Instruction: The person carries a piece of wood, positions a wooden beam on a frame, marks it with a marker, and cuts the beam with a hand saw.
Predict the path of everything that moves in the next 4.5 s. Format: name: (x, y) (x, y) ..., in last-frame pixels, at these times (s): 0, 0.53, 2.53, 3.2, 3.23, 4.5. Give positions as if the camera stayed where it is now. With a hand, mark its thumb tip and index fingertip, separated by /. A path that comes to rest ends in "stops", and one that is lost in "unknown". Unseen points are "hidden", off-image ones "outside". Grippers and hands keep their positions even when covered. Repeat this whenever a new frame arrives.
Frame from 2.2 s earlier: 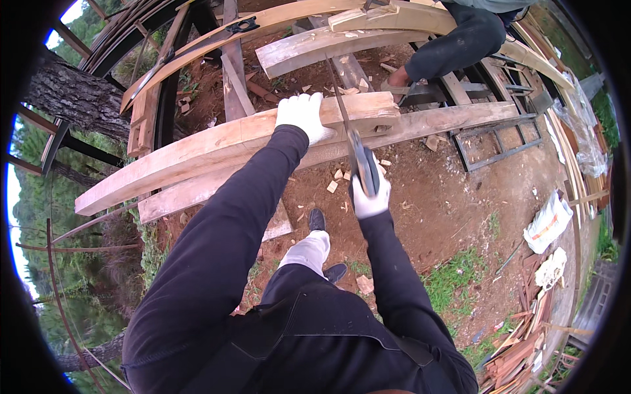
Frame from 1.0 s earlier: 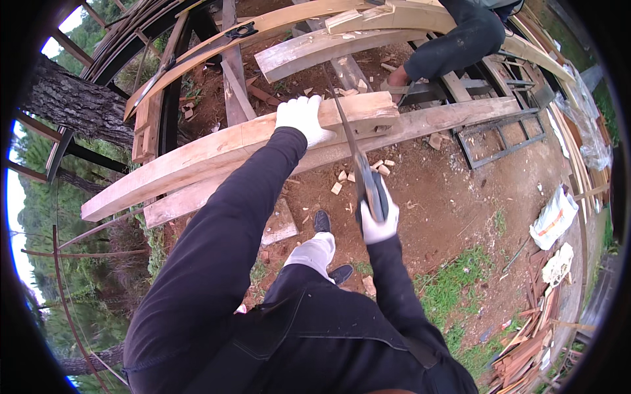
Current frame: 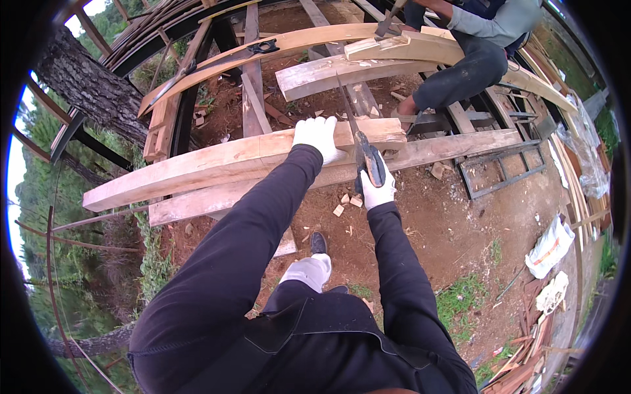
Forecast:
left hand: (344, 153)/(332, 121) (344, 155)/(334, 123) (248, 297)/(326, 273) (266, 136)/(254, 134) stops
right hand: (361, 171)/(373, 150) (370, 179)/(382, 159) stops

